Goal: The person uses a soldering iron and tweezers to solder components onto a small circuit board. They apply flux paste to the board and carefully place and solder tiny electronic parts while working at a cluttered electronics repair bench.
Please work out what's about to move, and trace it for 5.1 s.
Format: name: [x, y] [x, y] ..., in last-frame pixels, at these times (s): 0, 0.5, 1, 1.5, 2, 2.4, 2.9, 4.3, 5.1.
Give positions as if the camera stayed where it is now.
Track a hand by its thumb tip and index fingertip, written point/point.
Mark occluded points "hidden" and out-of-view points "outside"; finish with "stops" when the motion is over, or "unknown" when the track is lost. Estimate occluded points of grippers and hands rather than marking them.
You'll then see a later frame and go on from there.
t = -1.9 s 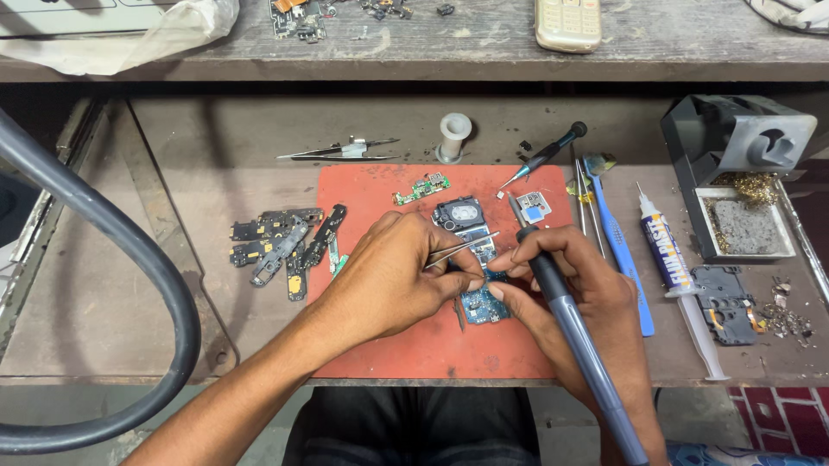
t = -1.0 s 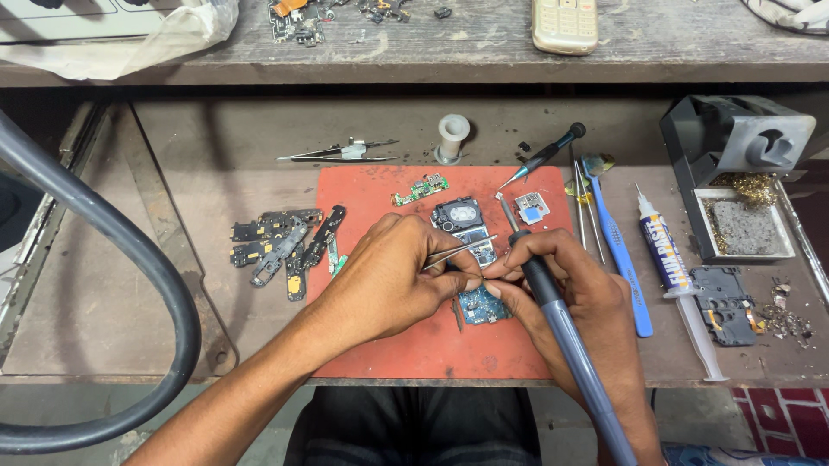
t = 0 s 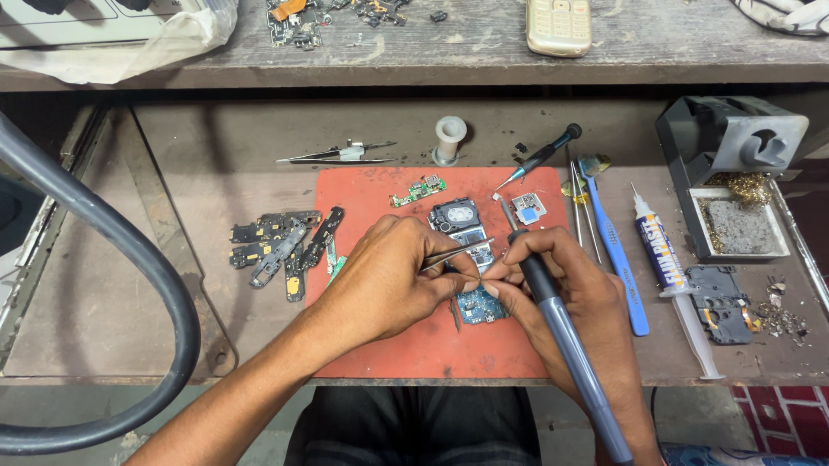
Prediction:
blue-grey soldering iron: [558, 321] [561, 320] [560, 321] [563, 321] [564, 323] [577, 322] [603, 324] [615, 329] [621, 331]
metal tweezers: [452, 254] [452, 253] [458, 260] [460, 260] [459, 261] [445, 253] [369, 207] [423, 265] [418, 272]
left hand: [463, 284]/[469, 281] [475, 283]/[477, 281] [469, 289]/[469, 280] [473, 290]/[472, 279] [473, 290]/[472, 281] [477, 292]/[473, 262] [387, 197]/[389, 225] [445, 283]/[442, 263] [429, 282]/[444, 270]
right hand: [489, 286]/[511, 259] [499, 280]/[518, 250] [491, 293]/[516, 257] [495, 287]/[518, 255] [500, 287]/[522, 257] [509, 287]/[534, 256] [527, 277]/[552, 252] [535, 277]/[559, 255] [539, 276]/[554, 255]

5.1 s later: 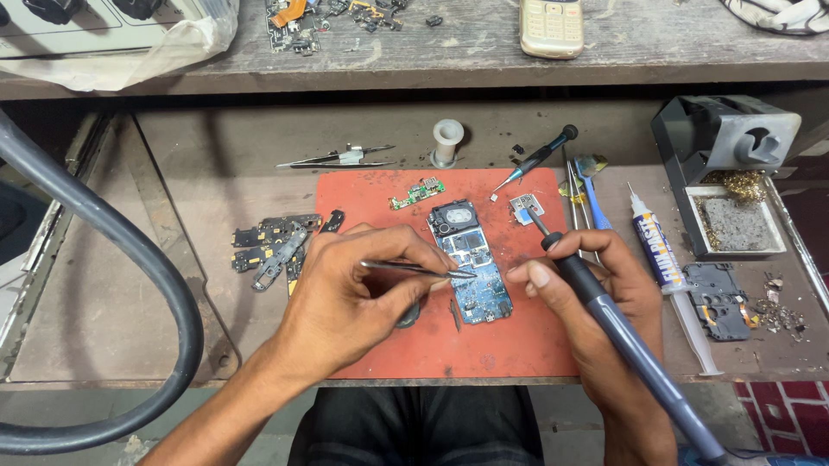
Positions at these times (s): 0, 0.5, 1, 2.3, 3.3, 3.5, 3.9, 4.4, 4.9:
blue-grey soldering iron: [619, 326] [680, 324] [681, 300] [666, 287] [655, 291] [652, 292] [647, 293] stops
metal tweezers: [417, 269] [416, 278] [416, 281] [415, 289] [411, 290] [411, 290] stops
left hand: [428, 279]/[443, 267] [422, 285]/[438, 278] [423, 288]/[437, 285] [418, 299]/[434, 295] [423, 296]/[434, 294] [419, 299]/[433, 296] [420, 303]/[431, 297] stops
right hand: [538, 272]/[552, 251] [586, 263]/[575, 253] [581, 266]/[579, 269] [565, 274]/[573, 281] [554, 282]/[562, 288] [548, 285]/[557, 293] [539, 287]/[551, 292] stops

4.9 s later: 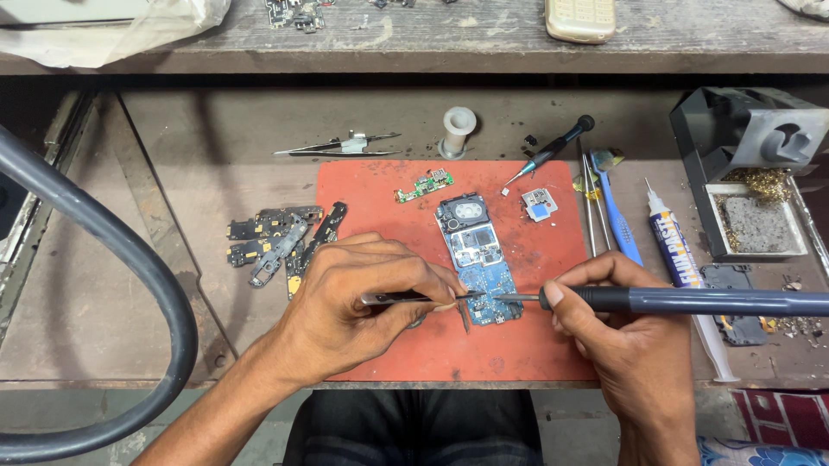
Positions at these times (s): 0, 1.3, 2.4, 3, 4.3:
blue-grey soldering iron: [662, 300] [663, 305] [663, 277] stops
right hand: [552, 291]/[561, 290] [554, 292]/[563, 291] [562, 272]/[564, 293] [556, 274]/[559, 292] [556, 276]/[557, 289]

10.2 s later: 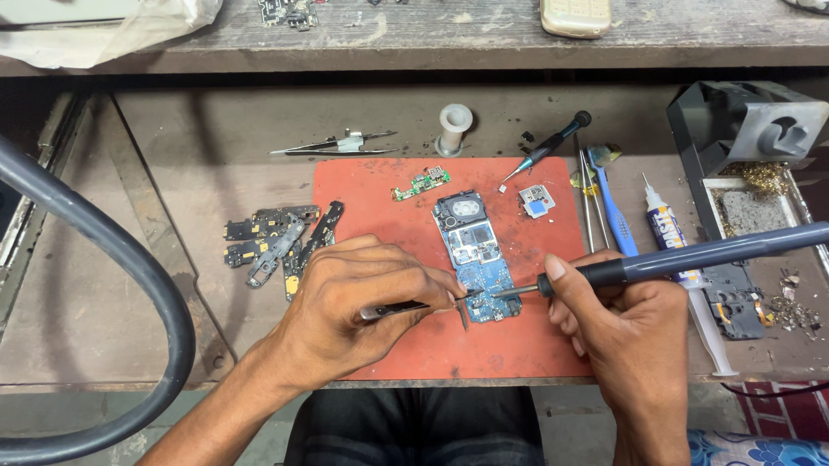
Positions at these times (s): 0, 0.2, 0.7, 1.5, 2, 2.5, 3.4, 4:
blue-grey soldering iron: [659, 263] [659, 264] [681, 277] [682, 286] [669, 290] [662, 285] stops
metal tweezers: [418, 306] [418, 307] [418, 302] [430, 290] [428, 298] [428, 304] [438, 321] [440, 321]
left hand: [434, 308]/[438, 305] [434, 310]/[438, 303] [438, 302]/[440, 302] [442, 298]/[446, 291] [444, 299]/[444, 299] [450, 303]/[449, 301] [443, 319]/[455, 316] [440, 318]/[455, 316]
right hand: [554, 264]/[555, 290] [553, 267]/[555, 291] [592, 259]/[593, 267] [586, 263]/[593, 272] [569, 277]/[575, 276] [559, 274]/[566, 278] stops

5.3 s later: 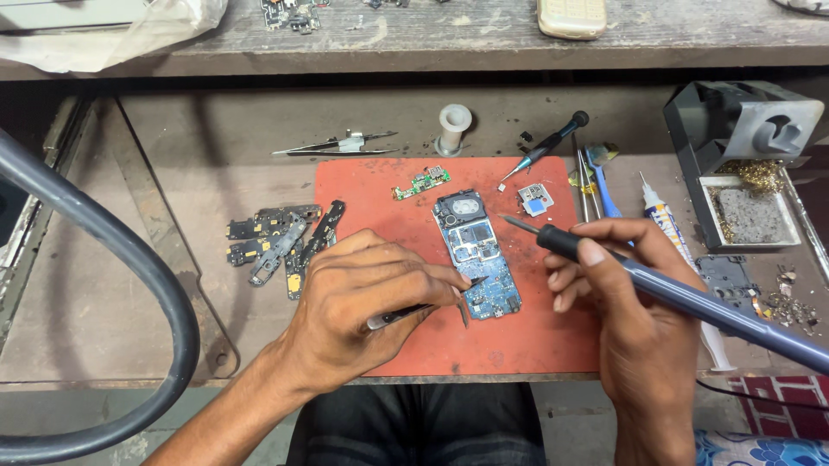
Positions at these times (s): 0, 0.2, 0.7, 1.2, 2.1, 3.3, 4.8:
blue-grey soldering iron: [674, 294] [661, 285] [666, 284] [659, 283] [663, 287] [646, 296] [636, 296]
metal tweezers: [425, 303] [423, 296] [358, 237] [362, 145] [388, 184] [384, 187] [393, 195]
small green circuit board: [421, 183] [421, 183] [421, 183] [421, 183] hidden [465, 201] [465, 206]
left hand: [443, 304]/[439, 302] [442, 302]/[443, 290] [406, 249]/[399, 232] [369, 180]/[373, 172] [398, 188]/[392, 170] [432, 236]/[431, 216] [436, 242]/[436, 223]
right hand: [586, 246]/[577, 232] [566, 237]/[569, 228] [589, 232]/[584, 222] [581, 236]/[575, 226] [572, 239]/[572, 227] [571, 259]/[567, 250] [556, 264]/[553, 259]

